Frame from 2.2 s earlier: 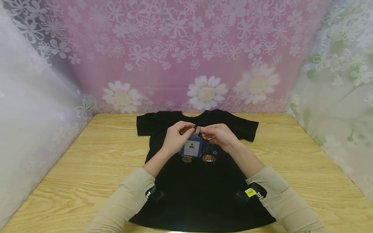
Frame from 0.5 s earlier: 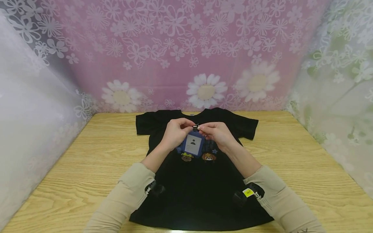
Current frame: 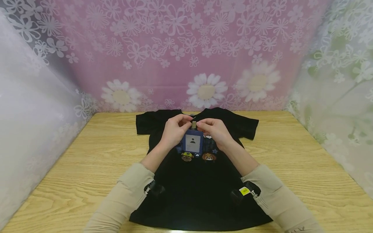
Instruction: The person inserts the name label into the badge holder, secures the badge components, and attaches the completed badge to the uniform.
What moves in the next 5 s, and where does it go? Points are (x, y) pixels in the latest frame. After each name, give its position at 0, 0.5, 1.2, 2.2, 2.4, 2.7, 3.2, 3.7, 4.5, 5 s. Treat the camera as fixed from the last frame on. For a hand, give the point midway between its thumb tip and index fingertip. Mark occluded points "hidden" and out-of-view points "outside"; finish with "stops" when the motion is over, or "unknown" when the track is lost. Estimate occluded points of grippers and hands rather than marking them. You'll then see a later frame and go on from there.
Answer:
blue ID badge holder with clip: (193, 142) (176, 147) (163, 150) (162, 146) stops
left hand: (195, 121) (182, 124) (170, 123) (166, 122) (166, 124) (167, 125) stops
right hand: (201, 124) (187, 128) (174, 126) (175, 123) (173, 125) (174, 125) (174, 123) (175, 124) stops

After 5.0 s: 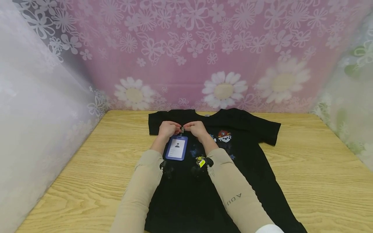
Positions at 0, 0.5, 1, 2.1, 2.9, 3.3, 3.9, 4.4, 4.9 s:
blue ID badge holder with clip: (177, 148) (176, 148) (176, 148) (178, 148) (180, 148) (182, 148) (184, 148) stops

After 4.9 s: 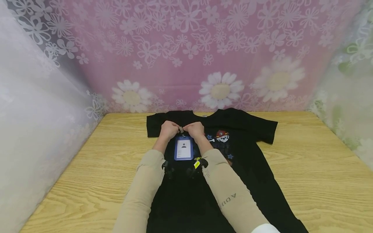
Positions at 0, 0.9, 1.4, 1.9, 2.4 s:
left hand: (182, 129) (177, 123) (177, 129) (177, 134) (176, 134)
right hand: (188, 128) (203, 119) (221, 123) (238, 132) (241, 132)

